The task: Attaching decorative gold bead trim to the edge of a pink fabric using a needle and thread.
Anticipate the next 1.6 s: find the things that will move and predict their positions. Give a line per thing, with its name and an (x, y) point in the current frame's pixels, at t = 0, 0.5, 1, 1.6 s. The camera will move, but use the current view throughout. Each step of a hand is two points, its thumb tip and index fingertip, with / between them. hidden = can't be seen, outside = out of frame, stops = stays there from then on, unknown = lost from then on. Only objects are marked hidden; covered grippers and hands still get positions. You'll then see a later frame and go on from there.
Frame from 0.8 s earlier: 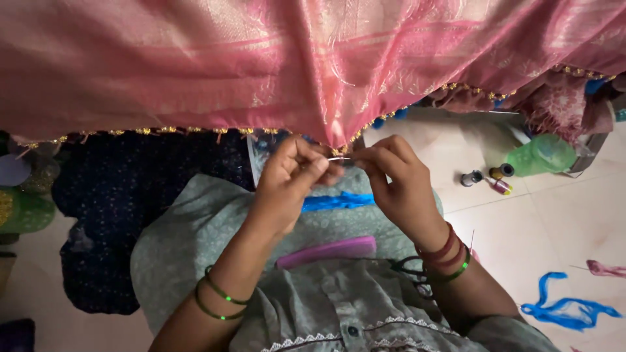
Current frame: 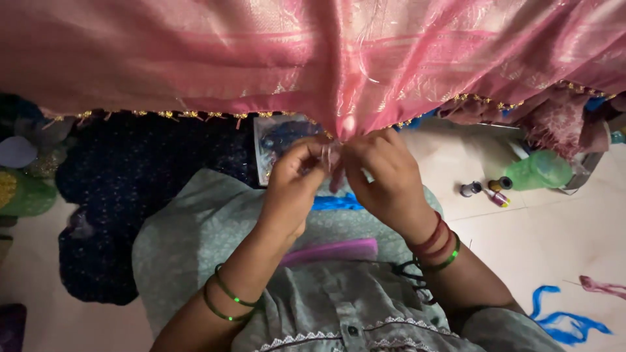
sewing needle with pink thread: (331, 154) (342, 156) (358, 161) (355, 162)
pink fabric with gold bead trim: (325, 59) (323, 58) (334, 65) (335, 65)
left hand: (333, 159)/(335, 159) (334, 160)/(327, 156) (347, 166)/(343, 160) (325, 153)/(323, 154)
right hand: (348, 159)/(343, 145) (356, 159)/(353, 148) (372, 164)/(376, 151) (376, 161)/(380, 162)

